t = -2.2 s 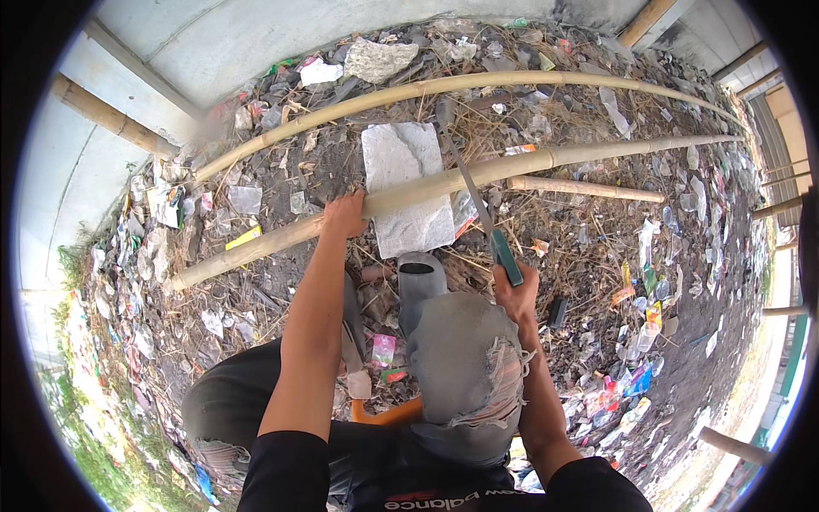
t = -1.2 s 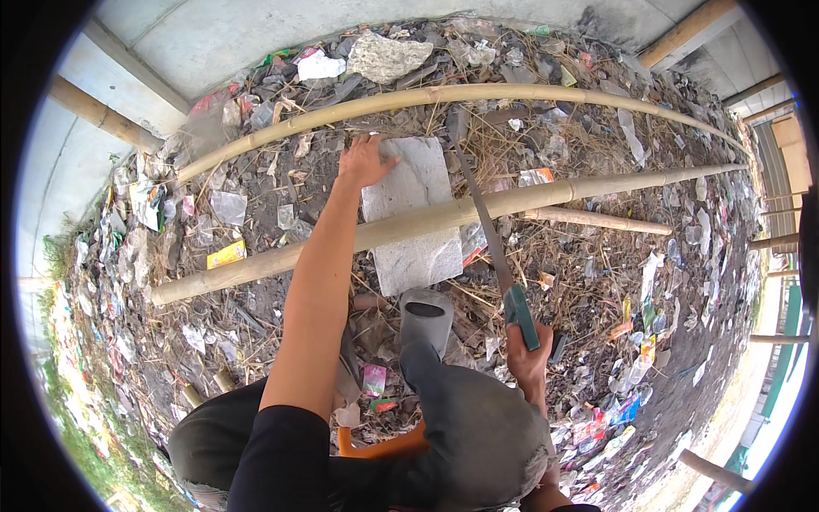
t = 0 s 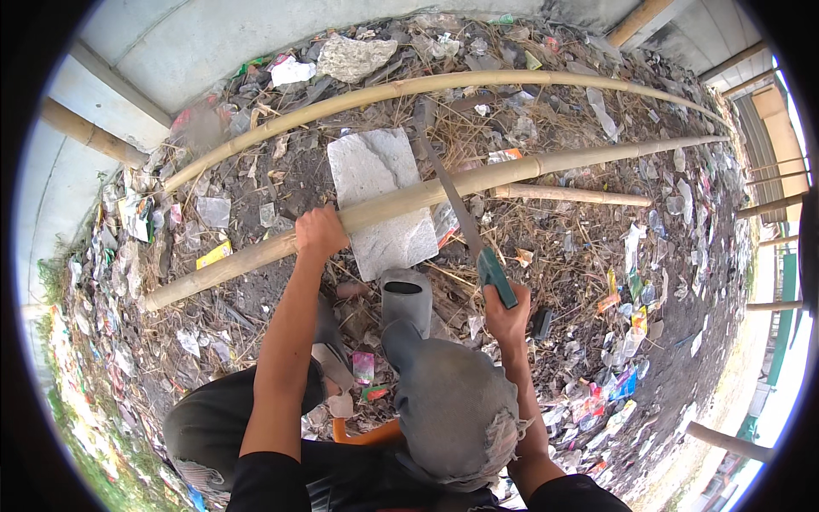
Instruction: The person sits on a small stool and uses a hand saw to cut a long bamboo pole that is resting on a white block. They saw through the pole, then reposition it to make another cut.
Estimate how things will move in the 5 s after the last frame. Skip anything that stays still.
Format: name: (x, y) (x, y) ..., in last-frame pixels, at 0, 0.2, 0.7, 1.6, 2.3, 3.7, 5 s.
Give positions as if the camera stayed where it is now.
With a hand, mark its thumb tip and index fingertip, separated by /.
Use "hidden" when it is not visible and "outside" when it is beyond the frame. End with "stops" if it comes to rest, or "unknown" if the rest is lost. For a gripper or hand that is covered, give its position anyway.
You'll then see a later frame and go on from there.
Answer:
hand saw with green handle: (466, 220) (466, 219) (494, 283) (456, 211) (477, 266) (488, 291) (456, 210)
long thick bamboo pole: (429, 193) (426, 194) (413, 201) (418, 200) (413, 201) (415, 201) (424, 196)
right hand: (491, 287)/(493, 302) (492, 283)/(496, 298) (519, 352)/(519, 365) (468, 250)/(475, 265) (493, 327)/(496, 342) (503, 354)/(502, 368) (462, 249)/(468, 261)

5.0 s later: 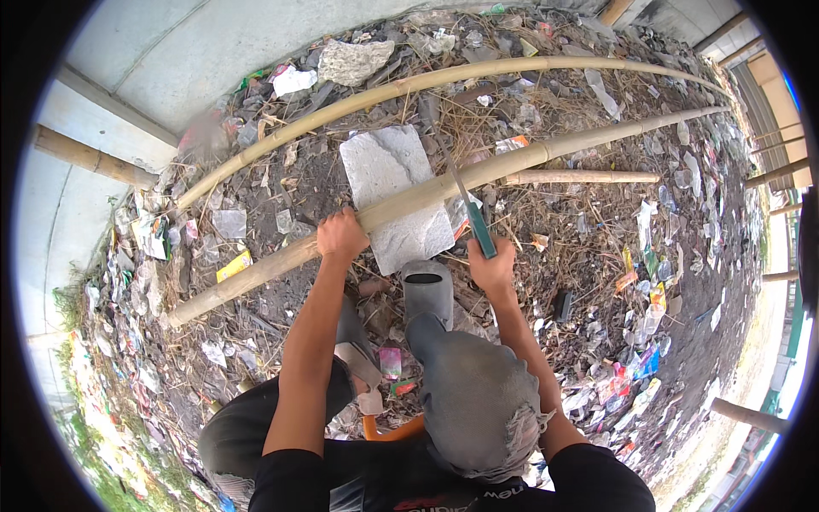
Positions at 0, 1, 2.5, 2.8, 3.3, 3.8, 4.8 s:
hand saw with green handle: (466, 201) (499, 265) (512, 300) (473, 201) (470, 206) (477, 217) (499, 262)
right hand: (474, 239)/(481, 250) (519, 329)/(521, 343) (532, 361)/(532, 374) (492, 247)/(497, 261) (482, 246)/(487, 259) (496, 269)/(500, 285) (519, 329)/(520, 340)

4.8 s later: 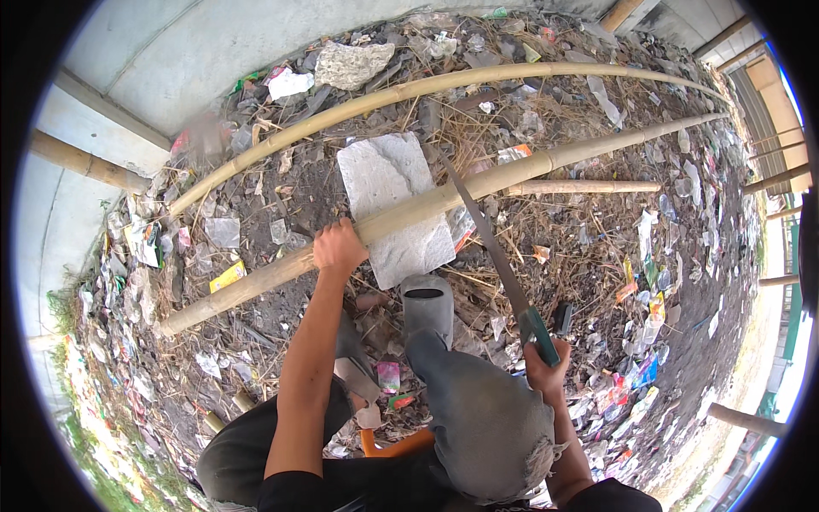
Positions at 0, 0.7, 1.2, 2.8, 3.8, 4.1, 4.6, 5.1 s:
hand saw with green handle: (508, 275) (469, 193) (470, 214) (474, 209) (474, 208) (502, 294) (474, 210) (528, 212)
right hand: (527, 345)/(528, 355) (481, 236)/(488, 248) (475, 253)/(480, 260) (486, 248)/(493, 259) (486, 253)/(492, 263) (522, 369)/(522, 376) (479, 246)/(479, 250) (505, 302)/(507, 313)

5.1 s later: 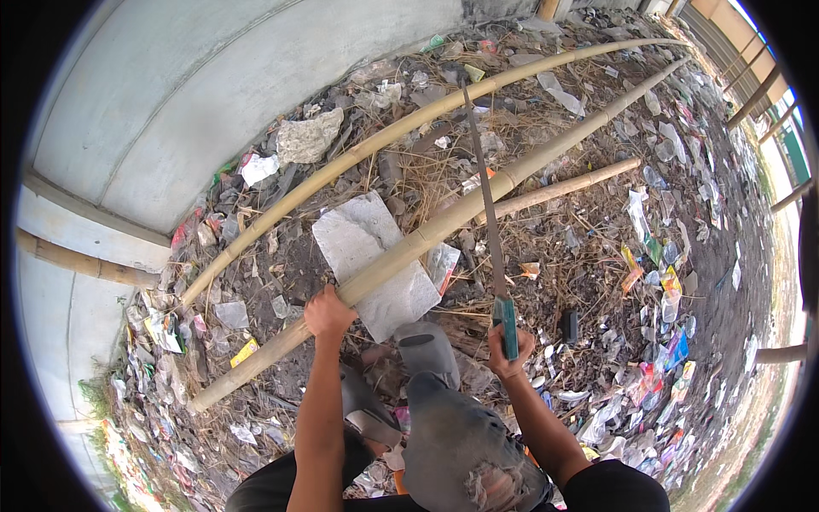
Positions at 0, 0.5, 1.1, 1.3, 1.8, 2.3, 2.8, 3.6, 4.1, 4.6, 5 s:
hand saw with green handle: (494, 237) (504, 302) (485, 271) (506, 289) (481, 292) (459, 272) (492, 323) (492, 218) (475, 298) (447, 256) (515, 319)
long thick bamboo pole: (416, 243) (416, 233) (384, 262) (371, 276) (394, 258) (408, 250) (408, 244) (408, 242) (411, 238) stops
left hand: (343, 308)/(332, 296) (345, 302)/(322, 274) (289, 356)/(258, 345) (283, 349)/(252, 339) (315, 331)/(293, 307) (322, 323)/(312, 308) (319, 323)/(311, 309) (315, 318)/(307, 305) stops
right hand: (491, 330)/(497, 339) (511, 381)/(518, 384) (519, 379)/(522, 375) (555, 427)/(556, 423) (511, 356)/(511, 361) (492, 338)/(497, 340) (521, 376)/(530, 393) (537, 305)/(537, 324) (502, 346)/(507, 357) (479, 303)/(489, 311) (561, 362)/(563, 370)

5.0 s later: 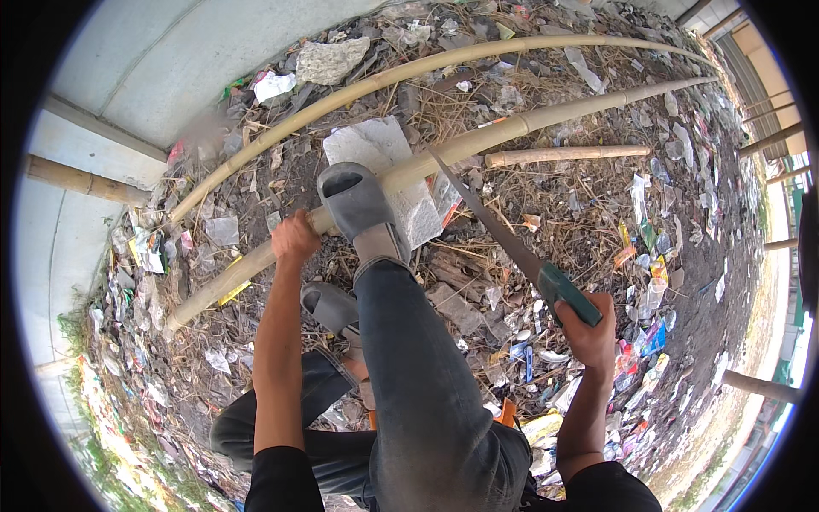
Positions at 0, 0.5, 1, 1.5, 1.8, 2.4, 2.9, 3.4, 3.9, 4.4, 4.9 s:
hand saw with green handle: (521, 253) (459, 184) (477, 232) (488, 249) (446, 168) (450, 185) (456, 189) (450, 178) (445, 179) (443, 161) (457, 198)
right hand: (561, 302)/(561, 313) (484, 235)/(490, 248) (493, 281)/(498, 292) (513, 309)/(514, 321) (467, 212)/(471, 222) (474, 239)/(479, 250) (468, 225)/(474, 236) (468, 222)/(475, 232) (461, 208)/(468, 221) (456, 194)/(463, 205) (471, 241)/(475, 251)

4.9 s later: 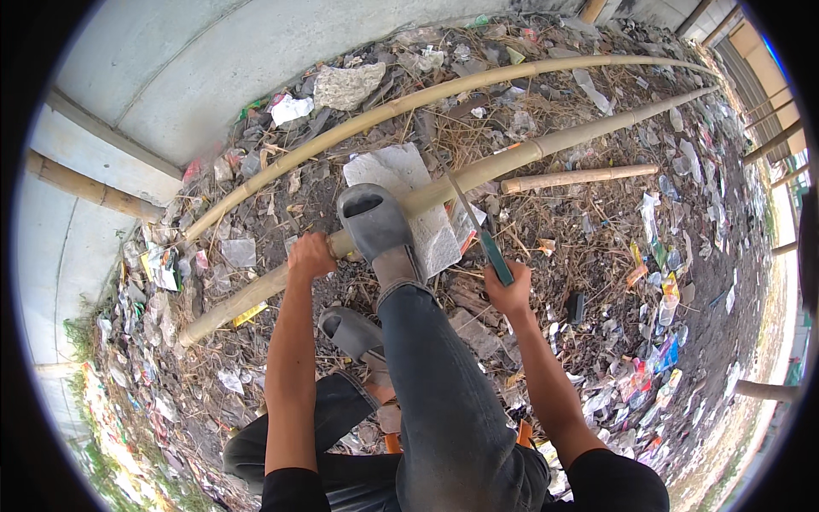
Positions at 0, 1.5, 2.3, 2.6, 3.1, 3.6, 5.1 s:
hand saw with green handle: (476, 225) (501, 270) (465, 201) (496, 256) (459, 194) (494, 207) (501, 286)
right hand: (489, 268)/(493, 278) (523, 325)/(522, 337) (485, 237)/(489, 244) (515, 305)/(519, 318) (478, 246)/(481, 260) (496, 282)/(495, 291) (513, 324)/(519, 343)

